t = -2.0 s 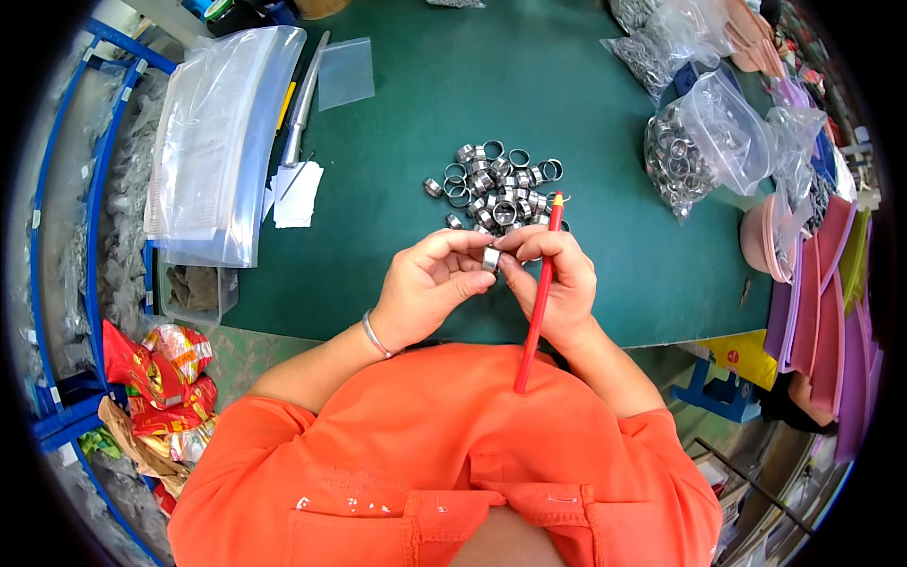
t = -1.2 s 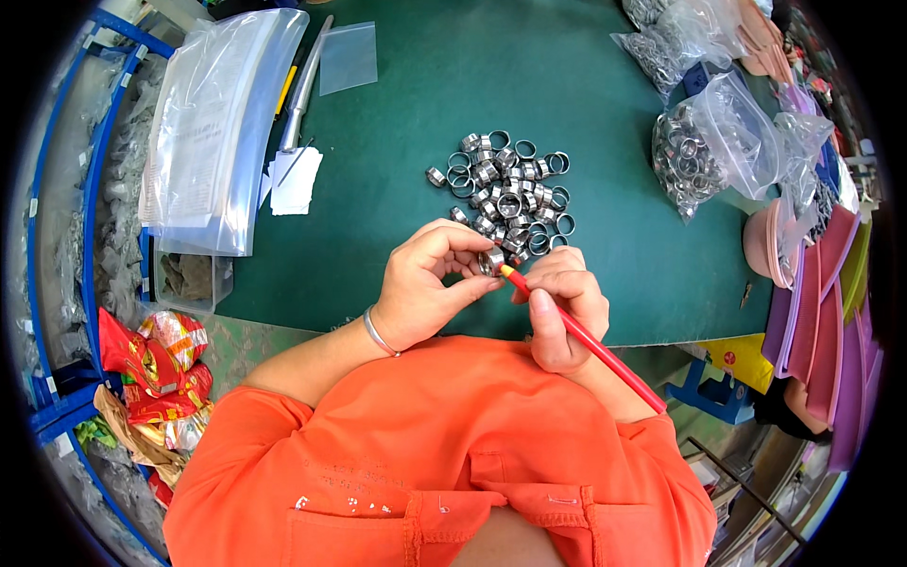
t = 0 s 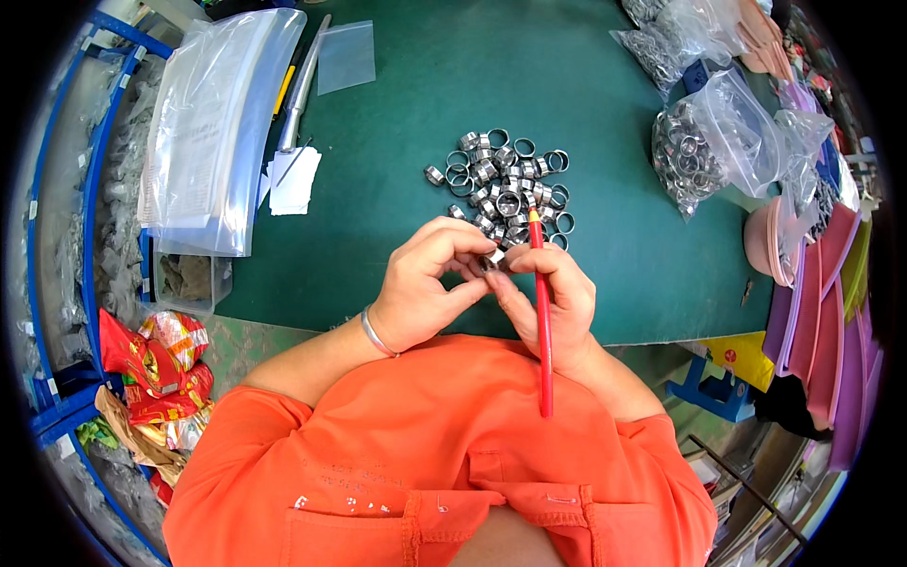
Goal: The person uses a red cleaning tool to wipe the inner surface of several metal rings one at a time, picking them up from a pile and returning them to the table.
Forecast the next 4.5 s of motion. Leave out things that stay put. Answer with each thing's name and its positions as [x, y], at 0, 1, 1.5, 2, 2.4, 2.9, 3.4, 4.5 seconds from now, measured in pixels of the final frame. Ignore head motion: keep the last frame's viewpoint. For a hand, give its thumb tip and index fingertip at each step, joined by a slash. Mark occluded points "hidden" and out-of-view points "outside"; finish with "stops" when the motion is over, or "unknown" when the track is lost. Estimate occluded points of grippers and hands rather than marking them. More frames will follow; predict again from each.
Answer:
red pencil-shaped tool: [543, 312] [620, 283] [716, 226] [583, 331] [578, 332] [573, 336] [569, 303] [615, 288]
silver metal ring: [493, 259] [566, 247] hidden hidden hidden hidden hidden hidden
silver metal ring: hidden [478, 246] [490, 249] [490, 256] [489, 260] [489, 264] [514, 252] [587, 236]
silver metal ring: [432, 174] [432, 174] [432, 174] [432, 174] [432, 174] [432, 174] hidden [481, 235]
left hand: [486, 281]/[488, 246] [481, 258]/[484, 210] [488, 275]/[494, 228] [495, 277]/[493, 242] [496, 282]/[490, 246] [495, 283]/[488, 251] [461, 230]/[462, 178] [468, 236]/[472, 237]
right hand: [495, 275]/[514, 264] [573, 239]/[603, 231] [729, 159]/[739, 157] [533, 288]/[541, 285] [536, 286]/[534, 282] [518, 296]/[523, 291] [517, 264]/[546, 253] [595, 233]/[617, 230]

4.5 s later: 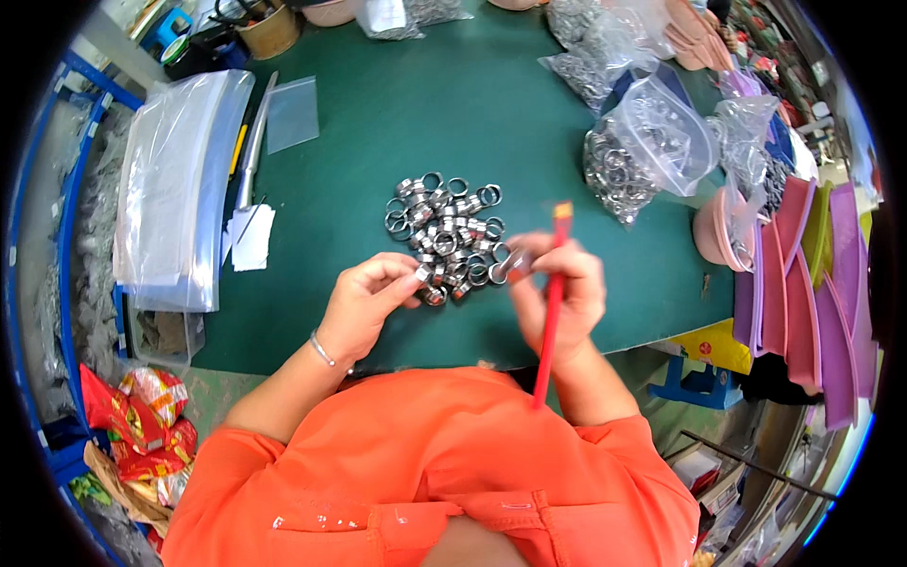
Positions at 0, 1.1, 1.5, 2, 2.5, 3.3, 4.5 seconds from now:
red pencil-shaped tool: [551, 306] [524, 358] [489, 331] [525, 335] [530, 350] [483, 337] [476, 316]
silver metal ring: [422, 274] [430, 289] [438, 294] [435, 286] [432, 290] [431, 291] hidden
left hand: [412, 276]/[417, 276] [438, 306]/[434, 268] [440, 314]/[434, 278] [444, 306]/[438, 271] [442, 308]/[435, 278] [440, 310]/[435, 278] [438, 292]/[436, 244]
right hand: [526, 258]/[545, 253] [470, 321]/[475, 315] [445, 300]/[456, 286] [480, 293]/[477, 275] [472, 317]/[480, 313] [457, 307]/[463, 299] [445, 292]/[462, 290]

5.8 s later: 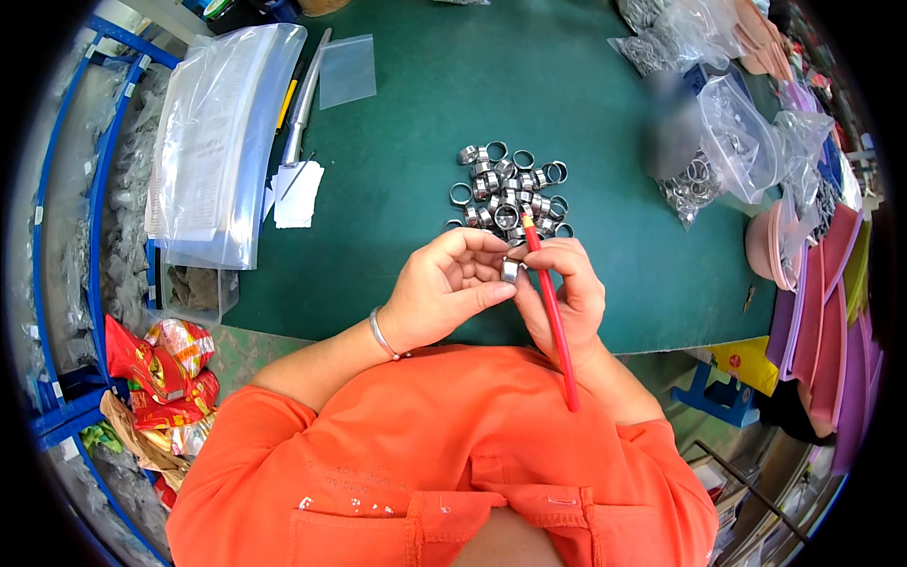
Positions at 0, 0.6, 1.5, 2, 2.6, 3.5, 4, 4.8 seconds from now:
red pencil-shaped tool: [553, 312] [592, 350] [557, 314] [561, 317] [561, 316] [588, 342] [577, 343] [738, 215]
silver metal ring: [510, 269] [504, 268] [503, 266] [510, 273] [507, 274] [495, 271] [488, 276] hidden
left hand: [503, 287]/[507, 251] [502, 289]/[504, 249] [501, 285]/[502, 248] [506, 295]/[504, 251] [506, 294]/[505, 251] [500, 287]/[493, 260] [495, 292]/[491, 261] [457, 216]/[459, 199]
right hand: [519, 267]/[529, 256] [546, 306]/[554, 304] [505, 283]/[534, 263] [516, 273]/[539, 264] [514, 273]/[533, 267] [533, 299]/[540, 294] [512, 301]/[519, 298] [744, 150]/[753, 149]

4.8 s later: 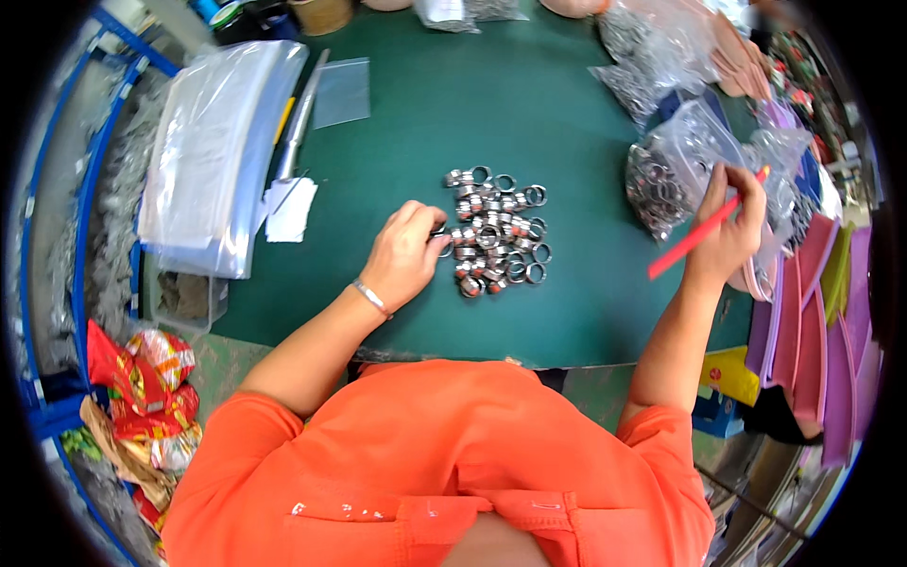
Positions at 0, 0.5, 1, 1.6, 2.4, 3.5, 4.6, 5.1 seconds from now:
red pencil-shaped tool: [707, 227] [518, 315] [516, 326] [551, 318] [543, 318] [561, 356] [606, 274] [521, 305]
silver metal ring: [438, 227] [464, 286] [470, 297] [463, 283] [489, 281] [481, 286] hidden hidden
silver metal ring: hidden hidden hidden hidden hidden hidden [459, 239] [477, 254]
left hand: [439, 236]/[441, 219] [459, 290]/[468, 265] [468, 302]/[469, 268] [468, 304]/[462, 264] [483, 302]/[480, 261] [474, 307]/[477, 275] [446, 242]/[452, 227] [475, 286]/[471, 271]
right hand: [712, 165]/[721, 164] [463, 289]/[482, 267] [484, 282]/[494, 279] [511, 272]/[509, 250] [510, 276]/[514, 258] [503, 311]/[509, 310] [599, 217]/[609, 213] [480, 270]/[500, 262]

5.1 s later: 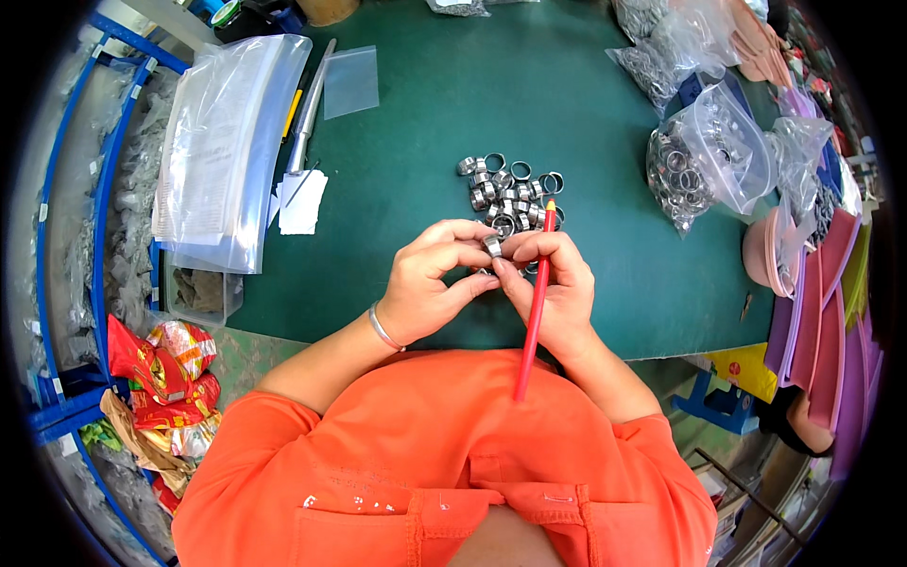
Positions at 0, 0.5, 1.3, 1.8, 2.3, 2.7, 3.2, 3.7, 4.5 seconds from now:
red pencil-shaped tool: [537, 301] [559, 316] [582, 344] [543, 322] [581, 307] [645, 277] [683, 285] hidden hidden
silver metal ring: [493, 247] [495, 266] [496, 273] [493, 270] [526, 271] [637, 211] hidden hidden hidden
silver metal ring: hidden hidden hidden hidden [457, 255] [442, 248] [493, 259] [498, 258] [499, 263]
left hand: [491, 279]/[487, 263] [496, 287]/[495, 245] [498, 291]/[500, 256] [492, 286]/[497, 249] [461, 268]/[461, 244] [451, 260]/[456, 229] [489, 281]/[489, 222] [502, 281]/[502, 237] [502, 286]/[500, 244]
right hand: [496, 263]/[517, 255] [524, 271]/[530, 265] [522, 296]/[533, 294] [500, 283]/[514, 268] [525, 267]/[542, 251] [648, 212]/[658, 213] [679, 216]/[709, 212] unknown

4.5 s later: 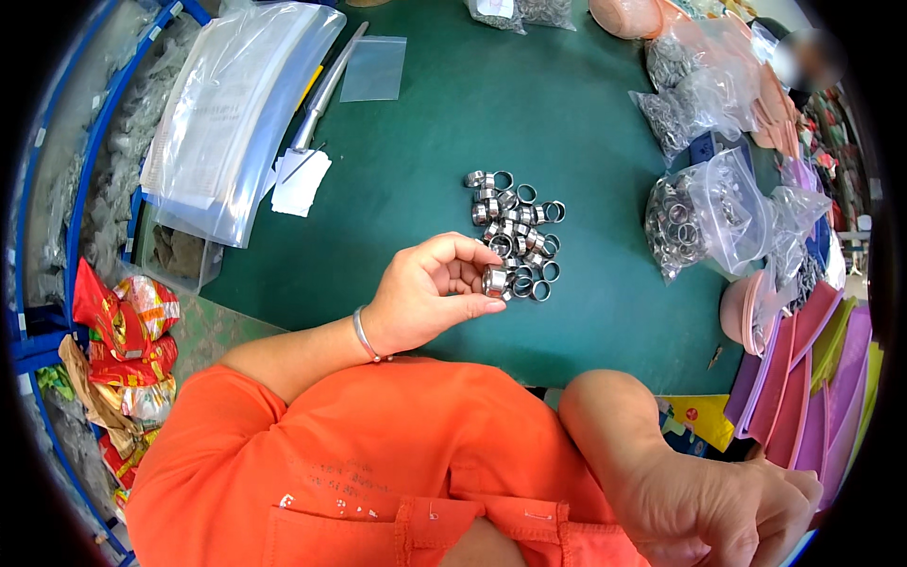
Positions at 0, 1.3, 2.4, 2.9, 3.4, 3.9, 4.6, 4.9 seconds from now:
red pencil-shaped tool: hidden [572, 371] [550, 346] [555, 339] [547, 340] [564, 342] [571, 338] [664, 305]
silver metal ring: [495, 281] [495, 282] [495, 279] [497, 284] [495, 278] [496, 284] [499, 280] [681, 214]
left hand: [493, 304]/[499, 262] [490, 304]/[496, 269] [485, 301]/[493, 261] [486, 304]/[498, 268] [484, 300]/[492, 267] [484, 306]/[494, 265] [485, 302]/[496, 263] [466, 285]/[478, 252]
right hand: outside [529, 319]/[540, 319] [516, 291]/[526, 284] [508, 287]/[530, 289] [492, 307]/[527, 289] [517, 293]/[536, 283] [513, 295]/[537, 283] [664, 228]/[682, 250]

